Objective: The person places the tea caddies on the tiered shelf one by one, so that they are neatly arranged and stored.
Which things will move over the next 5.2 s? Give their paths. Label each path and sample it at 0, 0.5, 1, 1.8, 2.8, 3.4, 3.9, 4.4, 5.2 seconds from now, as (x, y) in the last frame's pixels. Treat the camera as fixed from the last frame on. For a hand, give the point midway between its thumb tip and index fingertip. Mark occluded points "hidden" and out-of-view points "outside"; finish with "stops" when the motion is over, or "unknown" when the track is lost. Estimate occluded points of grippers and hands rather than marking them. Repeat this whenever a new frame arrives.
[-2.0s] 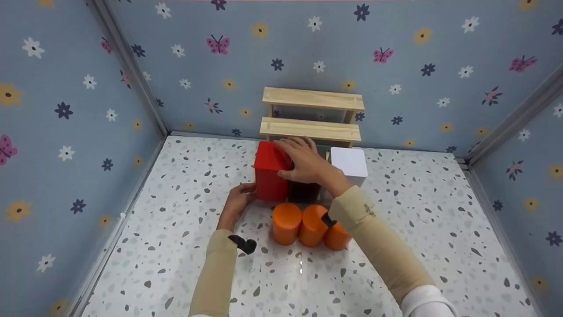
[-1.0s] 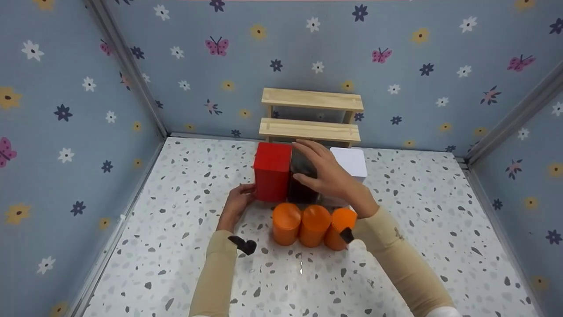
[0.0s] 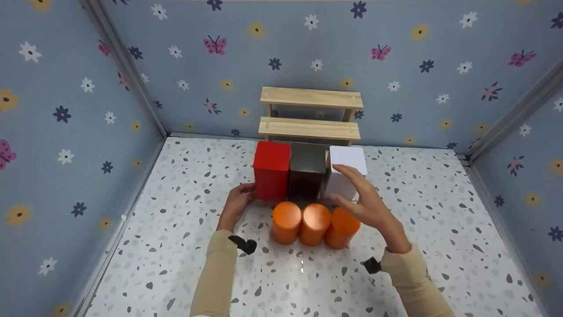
orange cylindrical tea caddy: (342, 227) (342, 227) (342, 227) (342, 227) (346, 231) (353, 222) (359, 206) (359, 182) (361, 127)
right hand: (326, 178) (335, 194) (334, 209) (334, 215) (340, 217) (349, 206) (356, 192) (360, 163) (365, 107)

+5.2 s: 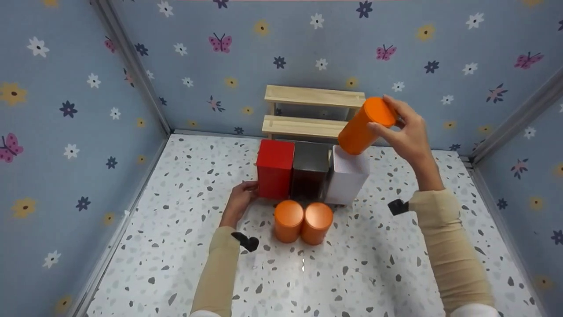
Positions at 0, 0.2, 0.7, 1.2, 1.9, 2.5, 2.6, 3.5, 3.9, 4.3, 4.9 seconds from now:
orange cylindrical tea caddy: (366, 126) (363, 119) (353, 125) stops
right hand: (370, 107) (365, 102) (350, 109) (346, 112) stops

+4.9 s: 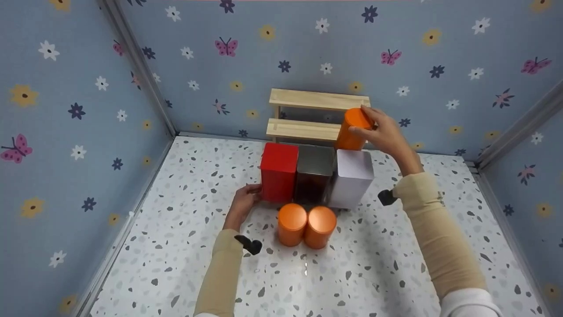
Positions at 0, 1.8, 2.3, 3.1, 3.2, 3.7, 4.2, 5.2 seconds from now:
orange cylindrical tea caddy: (354, 129) (354, 119) stops
right hand: (349, 113) (350, 98) (351, 97) (361, 96) (362, 97) (364, 113) (361, 143) (344, 192)

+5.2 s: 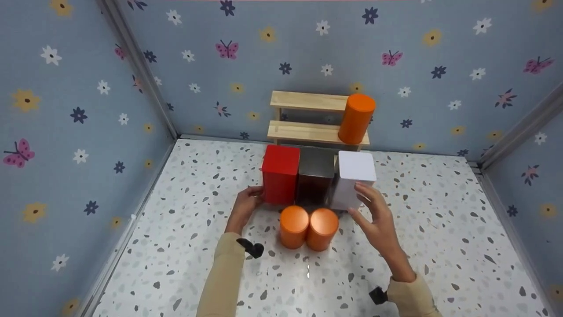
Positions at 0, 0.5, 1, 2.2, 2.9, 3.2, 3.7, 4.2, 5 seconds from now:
orange cylindrical tea caddy: (322, 229) (322, 229) (322, 230) (326, 230) (335, 218) (339, 210) (340, 186) (343, 148) (332, 118)
right hand: (346, 194) (334, 206) (320, 215) (325, 217) (335, 205) (339, 195) (343, 170) (347, 132) (331, 102)

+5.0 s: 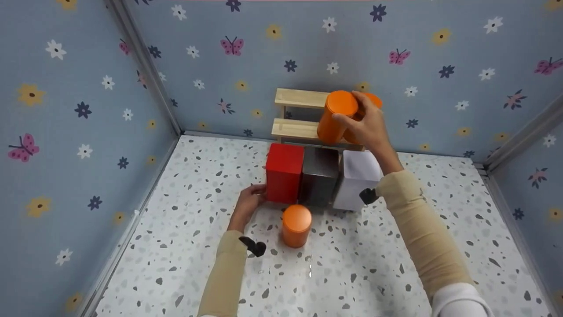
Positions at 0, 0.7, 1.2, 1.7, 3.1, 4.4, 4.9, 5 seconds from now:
orange cylindrical tea caddy: (337, 117) (327, 119) (326, 117) stops
right hand: (337, 100) (324, 100) (325, 97) (324, 94) (318, 97) (319, 145) (316, 166) (315, 169)

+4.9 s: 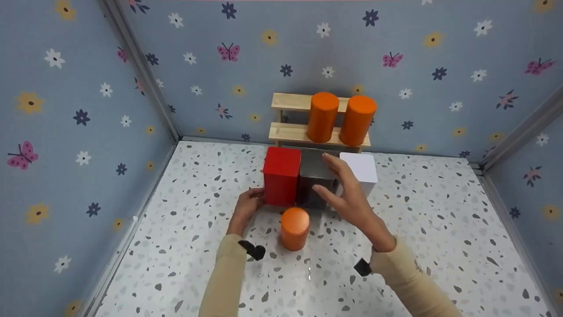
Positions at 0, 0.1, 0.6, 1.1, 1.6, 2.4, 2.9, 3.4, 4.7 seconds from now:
orange cylindrical tea caddy: (295, 229) (295, 229) (295, 229) (295, 229) (295, 229) (294, 229) (296, 228) (298, 226) (299, 203)
right hand: (313, 168) (312, 171) (302, 189) (294, 205) (291, 213) (290, 217) (294, 215) (294, 214) (296, 191)

